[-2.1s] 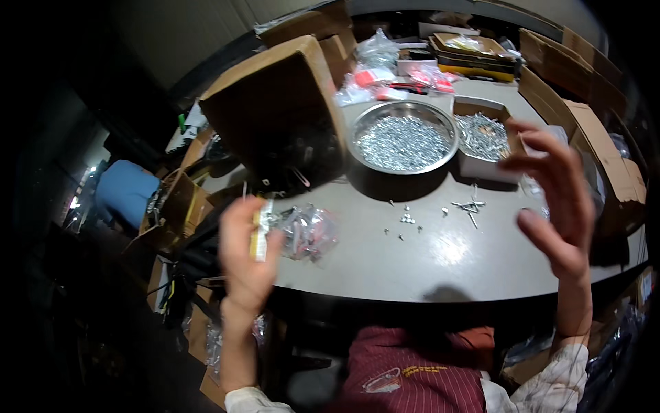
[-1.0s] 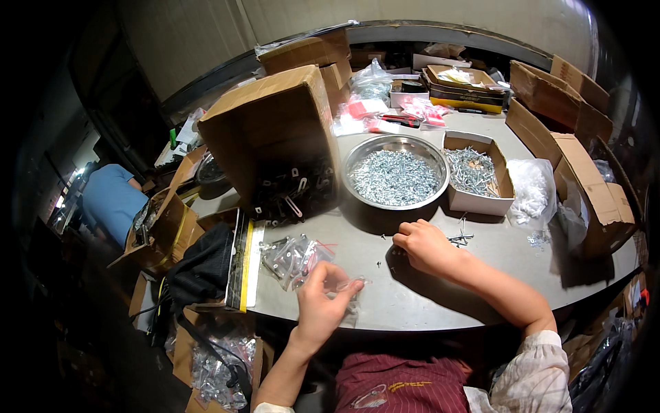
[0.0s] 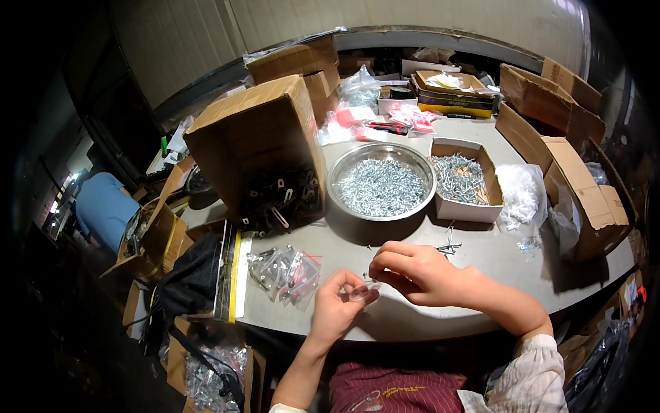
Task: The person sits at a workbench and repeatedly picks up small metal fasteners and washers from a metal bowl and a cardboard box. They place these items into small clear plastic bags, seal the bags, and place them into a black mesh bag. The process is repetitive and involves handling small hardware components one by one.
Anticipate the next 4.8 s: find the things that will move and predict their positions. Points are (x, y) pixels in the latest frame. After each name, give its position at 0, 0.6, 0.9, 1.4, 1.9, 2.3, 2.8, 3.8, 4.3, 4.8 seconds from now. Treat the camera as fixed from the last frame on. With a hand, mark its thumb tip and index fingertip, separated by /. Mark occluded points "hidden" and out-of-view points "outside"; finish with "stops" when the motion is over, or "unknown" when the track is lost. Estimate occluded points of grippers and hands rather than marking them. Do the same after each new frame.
small clear zip bag: (361, 293) (385, 290) (420, 297) (431, 295) (433, 295) (438, 293) (434, 302) (445, 303) (438, 300) (428, 299)
left hand: (371, 291)/(364, 287) (392, 295)/(388, 279) (426, 304)/(423, 286) (437, 300)/(434, 283) (435, 302)/(434, 283) (444, 300)/(443, 282) (439, 305)/(436, 287) (450, 309)/(448, 288) (446, 305)/(446, 286) (430, 297)/(434, 280)
right hand: (386, 277)/(380, 272) (440, 231)/(434, 220) (459, 247)/(460, 241) (461, 265)/(460, 258) (528, 263)/(529, 248) (527, 272)/(523, 259) (500, 247)/(498, 245) (535, 277)/(531, 253) (492, 323)/(497, 303) (487, 341)/(482, 332)

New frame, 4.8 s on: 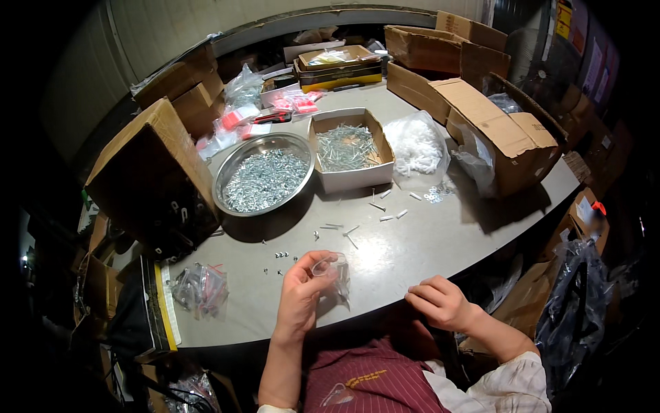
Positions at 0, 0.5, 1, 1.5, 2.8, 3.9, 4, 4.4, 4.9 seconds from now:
small clear zip bag: (334, 279) (346, 287) (343, 279) (333, 277) (187, 389) hidden hidden hidden hidden
left hand: (334, 276)/(334, 258) (357, 283)/(354, 265) (340, 278)/(342, 257) (317, 268)/(315, 262) (183, 392)/(178, 388) (208, 280)/(206, 269) (200, 273)/(198, 262) (242, 280)/(226, 289) (248, 282)/(231, 290)
right hand: (421, 303)/(410, 296) (371, 274)/(343, 270) (366, 271)/(353, 263) (344, 270)/(346, 258) (256, 270)/(219, 266) (293, 252)/(280, 252) (294, 266)/(283, 261) (290, 274)/(282, 271) (286, 285)/(281, 280)

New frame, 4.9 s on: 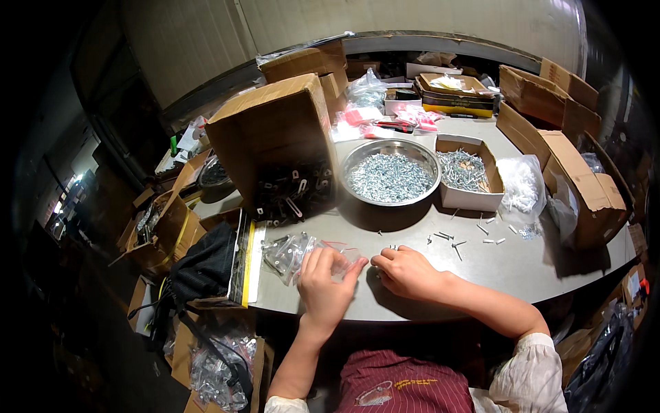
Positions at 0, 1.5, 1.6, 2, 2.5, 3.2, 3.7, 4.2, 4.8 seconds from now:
small clear zip bag: (344, 262) (401, 273) (404, 272) (422, 272) (440, 275) (458, 274) (460, 268) (470, 272) (465, 276)
white plastic wall anchors: (494, 241) (494, 241) (494, 241) (494, 241) (494, 241) (489, 242) (486, 244) (478, 264) hidden
few long silver screws: (457, 247) hidden hidden (453, 244) (461, 251) (475, 264) hidden hidden hidden
left hand: (359, 263)/(341, 265) (402, 278)/(403, 257) (405, 278)/(406, 256) (441, 276)/(433, 270) (457, 278)/(454, 263) (476, 278)/(469, 268) (478, 274)/(473, 264) (484, 281)/(483, 269) (482, 280)/(479, 271)
right hand: (384, 277)/(382, 271) (435, 301)/(403, 283) (438, 303)/(407, 284) (453, 252)/(457, 242) (470, 266)/(475, 262) (479, 272)/(474, 258) (493, 247)/(494, 244) (486, 271)/(482, 260) (528, 268)/(523, 253)

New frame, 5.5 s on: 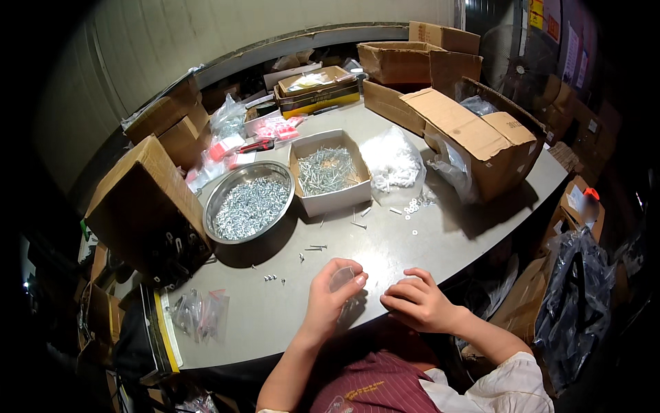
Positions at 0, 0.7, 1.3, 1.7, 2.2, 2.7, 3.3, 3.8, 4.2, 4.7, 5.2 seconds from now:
small clear zip bag: (346, 286) (351, 296) (348, 287) (350, 286) (337, 291) (336, 292) (337, 294) (341, 297) (341, 297) (338, 293) (327, 302)
left hand: (363, 279)/(359, 272) (370, 292)/(366, 274) (340, 287)/(344, 273) (337, 282)/(343, 273) (329, 285)/(335, 276) (326, 288)/(329, 278) (326, 290)/(327, 278) (331, 297)/(333, 284) (331, 302)/(334, 286) (328, 289)/(318, 279) (305, 287)/(298, 281)
right hand: (393, 315)/(389, 299) (360, 290)/(350, 282) (357, 274)/(350, 266) (365, 278)/(354, 264) (382, 376)/(377, 372) (360, 384)/(348, 375) (341, 399)/(329, 383) (340, 405)/(322, 398) (342, 390)/(347, 385) (359, 396)/(366, 390) (351, 403)/(355, 395)

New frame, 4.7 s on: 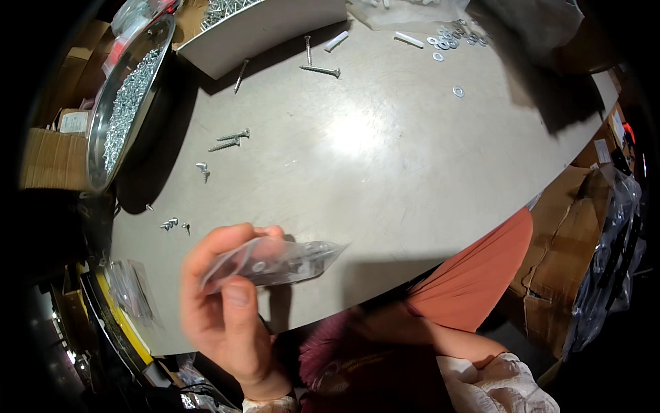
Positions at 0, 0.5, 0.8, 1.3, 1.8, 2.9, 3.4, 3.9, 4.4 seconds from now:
small clear zip bag: (276, 263) (267, 265) (274, 271) (265, 243) (279, 240) (223, 322) (242, 276) (270, 268) (256, 285)
left hand: (239, 282)/(234, 224) (195, 278)/(203, 231) (198, 291)/(221, 254) (198, 253)/(214, 211) (255, 248)/(242, 194) (158, 276)/(137, 264) (214, 261)/(191, 226) (229, 257)/(233, 238) (263, 271)/(239, 280)
right hand: (354, 326)/(363, 314) (345, 336)/(350, 320) (341, 336)/(342, 324) (346, 323)/(351, 309) (348, 313)/(355, 295) (370, 299)/(373, 283) (449, 267)/(439, 262) (395, 242)/(397, 211) (375, 271)/(357, 276)

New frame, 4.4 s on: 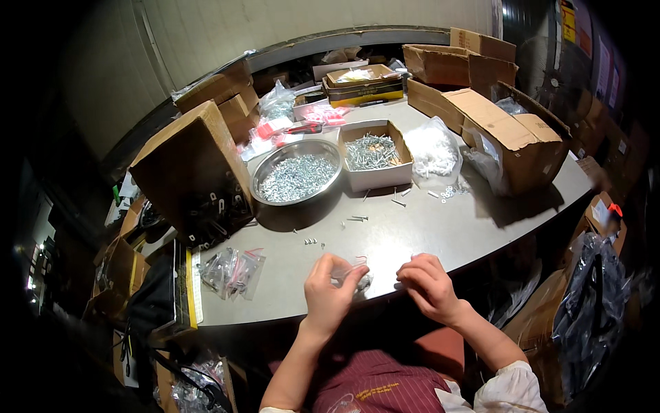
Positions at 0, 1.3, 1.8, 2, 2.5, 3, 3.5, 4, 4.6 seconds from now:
small clear zip bag: (354, 277) (319, 313) (172, 385) hidden hidden hidden hidden hidden hidden
small clear zip bag: (245, 274) (245, 274) (245, 274) (245, 274) (254, 271) (269, 286) (274, 278) (307, 267) (337, 248)
left hand: (361, 269)/(346, 272) (304, 312)/(300, 310) (181, 397)/(182, 397) (198, 402)/(192, 402) (212, 358)/(202, 350) (263, 276)/(261, 267) (299, 267)/(275, 274) (327, 262)/(307, 268) (355, 254)/(339, 238)
right hand: (409, 285)/(403, 276) (323, 310)/(317, 301) (284, 306)/(279, 301) (277, 275)/(267, 268) (260, 250)/(262, 243) (267, 255)/(263, 246) (330, 242)/(330, 239) (324, 247)/(317, 240) (370, 264)/(344, 259)

